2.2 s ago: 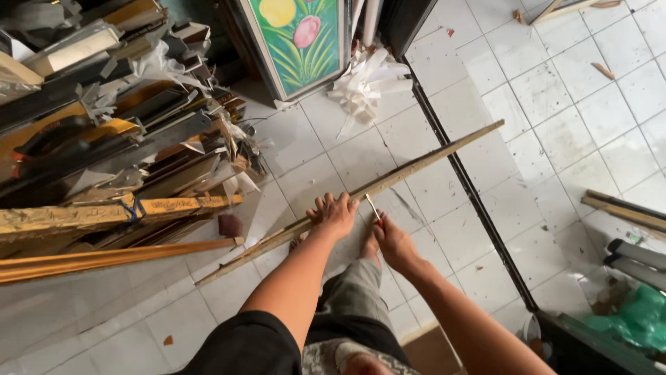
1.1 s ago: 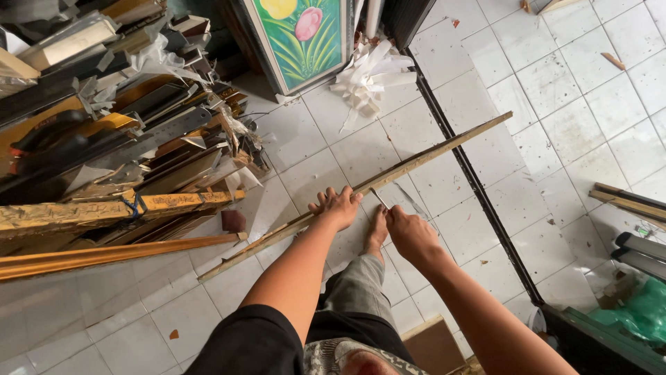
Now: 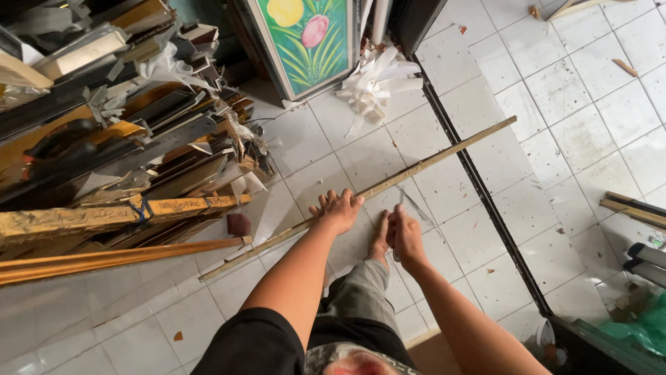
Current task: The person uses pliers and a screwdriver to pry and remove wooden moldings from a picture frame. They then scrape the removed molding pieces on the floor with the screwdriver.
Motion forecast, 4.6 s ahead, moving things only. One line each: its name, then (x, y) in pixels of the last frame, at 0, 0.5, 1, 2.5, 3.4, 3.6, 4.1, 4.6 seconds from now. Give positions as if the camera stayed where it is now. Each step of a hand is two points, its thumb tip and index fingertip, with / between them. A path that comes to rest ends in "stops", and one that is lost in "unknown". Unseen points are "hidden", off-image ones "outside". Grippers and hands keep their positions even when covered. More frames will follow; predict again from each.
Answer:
red-handled screwdriver: (399, 214) (379, 223) (378, 229) (379, 231) (376, 223) stops
left hand: (358, 194)/(351, 203) (349, 208)/(339, 214) (351, 204)/(340, 215) (352, 209)/(344, 216) (349, 201)/(339, 211) (347, 197)/(337, 206) (347, 197)/(340, 204) (350, 198)/(346, 202)
right hand: (398, 205)/(388, 230) (378, 234)/(378, 218) (380, 240)/(376, 221) (376, 235)/(378, 240) (373, 222)/(376, 227) (379, 220)/(380, 217) (379, 220)/(377, 211) (377, 223)/(375, 219)

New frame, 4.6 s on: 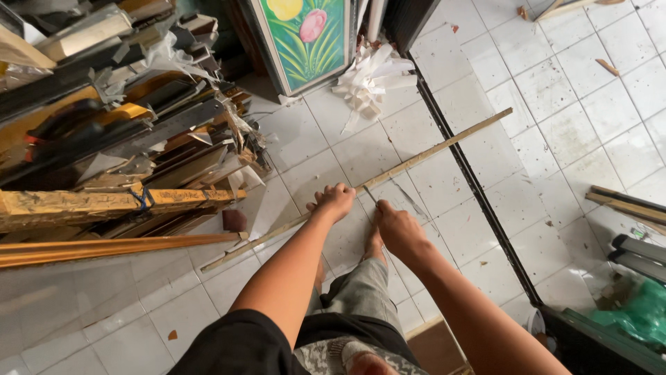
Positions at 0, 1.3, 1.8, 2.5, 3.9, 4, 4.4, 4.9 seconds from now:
large thin wooden picture frame: (360, 189) (359, 186) (361, 191) (369, 184) (372, 183) stops
red-handled screwdriver: (379, 206) (378, 206) (402, 196) (372, 212) stops
right hand: (378, 211)/(375, 207) (373, 206)/(374, 210) (401, 190)/(386, 210) (370, 223)/(370, 204) (381, 222)/(378, 209) stops

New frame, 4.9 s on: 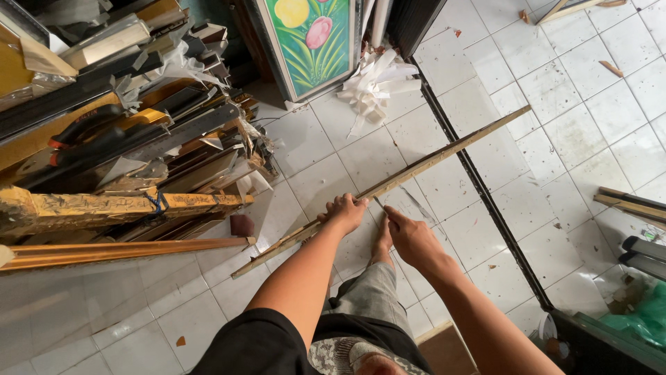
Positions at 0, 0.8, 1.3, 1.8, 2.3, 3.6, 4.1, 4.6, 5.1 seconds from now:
red-handled screwdriver: (387, 213) (385, 211) (380, 214) (379, 214) (381, 214) (378, 219) (367, 214) (364, 210) (364, 209)
left hand: (364, 197)/(354, 204) (364, 196)/(355, 202) (359, 192)/(353, 197) (359, 193)/(353, 201) (359, 195)/(353, 201) (342, 203)/(337, 206) (340, 195)/(334, 202) stops
right hand: (389, 220)/(384, 208) (386, 222)/(380, 208) (381, 218)/(374, 214) (377, 216)/(376, 218) (379, 214)/(381, 230) (376, 227)/(380, 210) (368, 226)/(364, 205) (365, 218)/(363, 205) (363, 218)/(359, 205)

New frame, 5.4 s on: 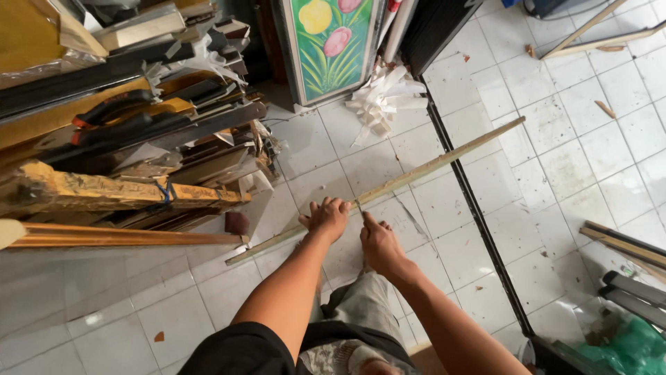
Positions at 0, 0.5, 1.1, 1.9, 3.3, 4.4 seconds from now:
left hand: (345, 204)/(342, 208) (348, 205)/(345, 210) (347, 207)/(343, 211) (338, 216)/(335, 217) (334, 213)/(329, 218) (335, 211)/(328, 215)
right hand: (367, 239)/(367, 220) (374, 234)/(370, 218) (371, 223)/(362, 242) (369, 244)/(369, 231) (363, 242)/(362, 222) (360, 240)/(357, 227)

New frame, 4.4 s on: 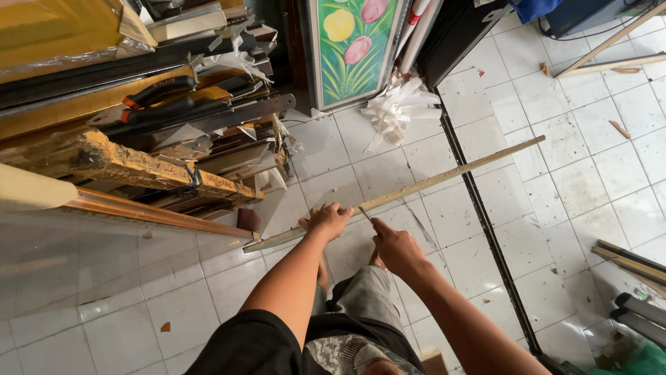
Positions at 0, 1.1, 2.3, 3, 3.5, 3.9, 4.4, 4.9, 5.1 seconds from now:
red-handled screwdriver: (374, 224) (371, 221) (372, 229) (356, 216) (381, 228) (378, 232) (372, 225) (408, 224) (401, 226)
left hand: (349, 207)/(341, 213) (344, 198)/(338, 207) (343, 207)/(338, 210) (346, 216)/(342, 217) (344, 210)/(342, 215) (346, 217)/(343, 221) (345, 210)/(342, 215) (346, 215)/(339, 215) (319, 226)/(306, 231)
right hand: (372, 237)/(370, 224) (366, 223)/(368, 235) (370, 230)/(368, 234) (356, 212)/(359, 231) (378, 226)/(385, 241) (375, 232)/(380, 251) (370, 220)/(375, 253) (409, 219)/(395, 242) (394, 227)/(391, 237)

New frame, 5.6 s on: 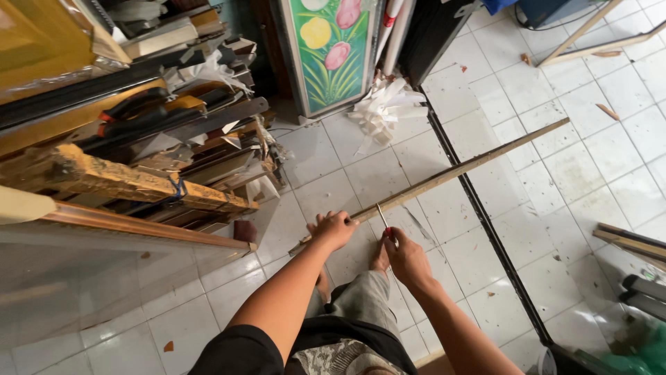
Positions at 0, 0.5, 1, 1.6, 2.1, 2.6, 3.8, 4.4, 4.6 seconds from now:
large thin wooden picture frame: (429, 183) (427, 184) (426, 183) (425, 178) (422, 173) (421, 170) (430, 178) stops
red-handled screwdriver: (389, 230) (397, 231) (394, 223) (390, 216) (391, 212) (386, 211) (388, 219) (378, 230) (377, 229)
left hand: (355, 219)/(349, 223) (366, 210)/(361, 213) (368, 206)/(360, 212) (365, 203)/(361, 209) (362, 198)/(357, 206) (361, 198)/(358, 206) (356, 210)/(348, 220) stops
right hand: (383, 240)/(388, 231) (397, 243)/(396, 225) (393, 232)/(390, 216) (392, 228)/(386, 212) (394, 216)/(391, 206) (387, 213)/(384, 214) (391, 222)/(387, 219) (380, 238)/(376, 227) (379, 238)/(374, 227)

